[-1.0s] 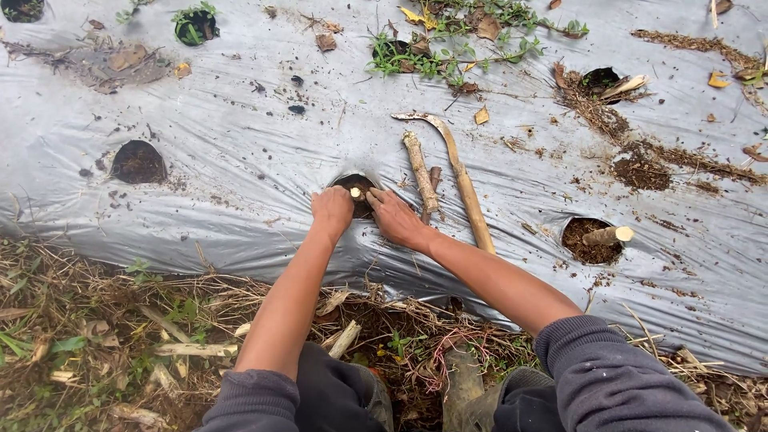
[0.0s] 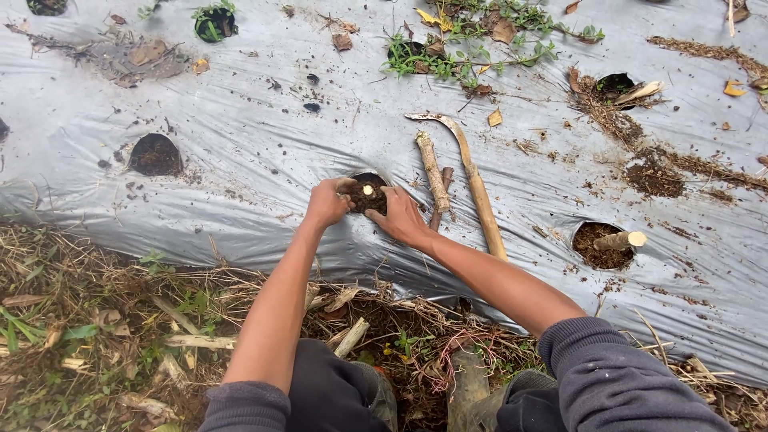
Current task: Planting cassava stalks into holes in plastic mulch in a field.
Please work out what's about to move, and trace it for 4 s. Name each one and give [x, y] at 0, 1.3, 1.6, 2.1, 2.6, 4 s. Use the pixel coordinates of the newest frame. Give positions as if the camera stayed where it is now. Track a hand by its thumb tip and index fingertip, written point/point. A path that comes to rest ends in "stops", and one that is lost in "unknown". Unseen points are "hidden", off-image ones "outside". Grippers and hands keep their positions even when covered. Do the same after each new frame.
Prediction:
left hand: [348, 198]/[355, 183] [360, 209]/[364, 191] [362, 208]/[364, 192] [367, 208]/[365, 191] [366, 203]/[366, 182] [447, 198]/[430, 173]
right hand: [371, 213]/[380, 191] [375, 193]/[368, 188] [375, 198]/[369, 194] [380, 209]/[372, 191] [376, 202]/[370, 191] [459, 194]/[484, 194]

